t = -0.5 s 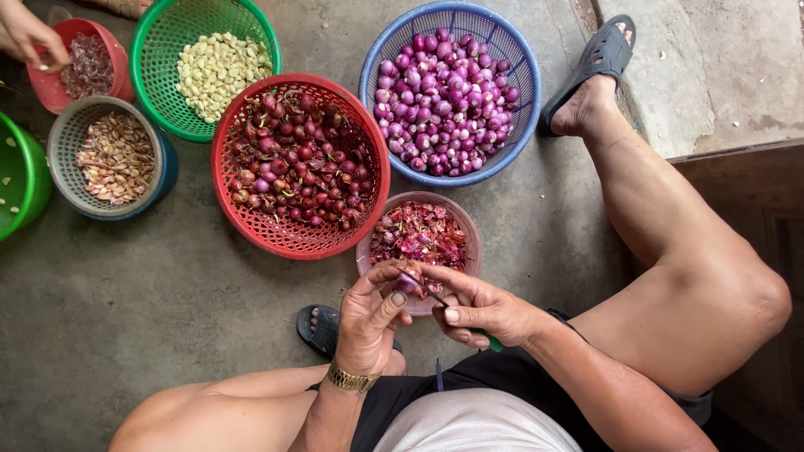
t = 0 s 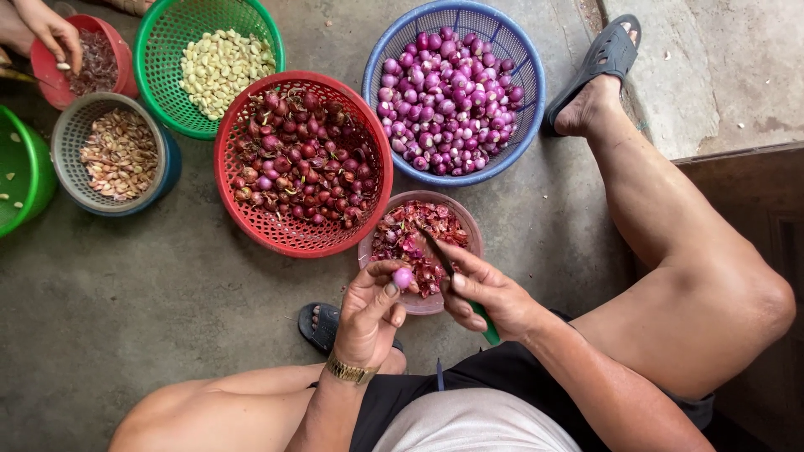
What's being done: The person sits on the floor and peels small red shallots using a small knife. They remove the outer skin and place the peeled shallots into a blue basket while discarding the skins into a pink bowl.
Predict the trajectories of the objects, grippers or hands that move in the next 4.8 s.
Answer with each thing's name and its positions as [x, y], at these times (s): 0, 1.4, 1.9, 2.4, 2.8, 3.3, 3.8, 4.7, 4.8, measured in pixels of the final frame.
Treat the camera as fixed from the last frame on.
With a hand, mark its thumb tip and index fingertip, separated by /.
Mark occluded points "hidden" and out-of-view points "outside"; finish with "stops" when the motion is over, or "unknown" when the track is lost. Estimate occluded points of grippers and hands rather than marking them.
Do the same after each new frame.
small knife with green handle: [456, 284] [450, 283] [447, 295] [435, 293] [438, 297] [430, 287] [446, 294] [430, 286] [433, 287]
small red shallot: hidden [329, 201] [387, 258] [393, 273] [401, 271] [399, 278] [393, 270] [400, 280] [403, 282]
left hand: [395, 285]/[396, 265] [332, 209]/[321, 188] [400, 271]/[390, 243] [406, 281]/[400, 263] [405, 280]/[398, 264] [416, 285]/[404, 274] [393, 273]/[390, 256] [410, 281]/[400, 276] [414, 282]/[405, 277]
right hand: [456, 278]/[434, 245] [434, 283]/[418, 246] [440, 282]/[417, 246] [441, 291]/[413, 256] [439, 298]/[413, 260] [432, 297]/[411, 264] [434, 284]/[417, 241] [434, 296]/[412, 264] [434, 292]/[416, 265]

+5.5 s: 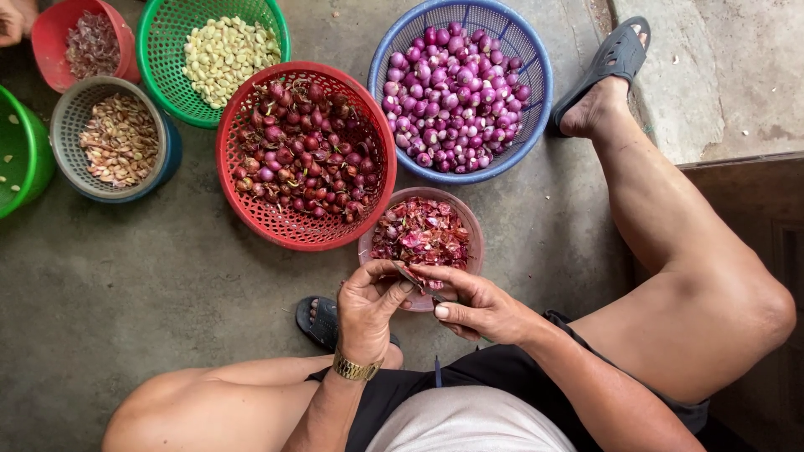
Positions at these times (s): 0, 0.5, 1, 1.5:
right hand: [439, 309]/[415, 268] [444, 295]/[423, 262] [441, 299]/[419, 262] [447, 292]/[427, 256]

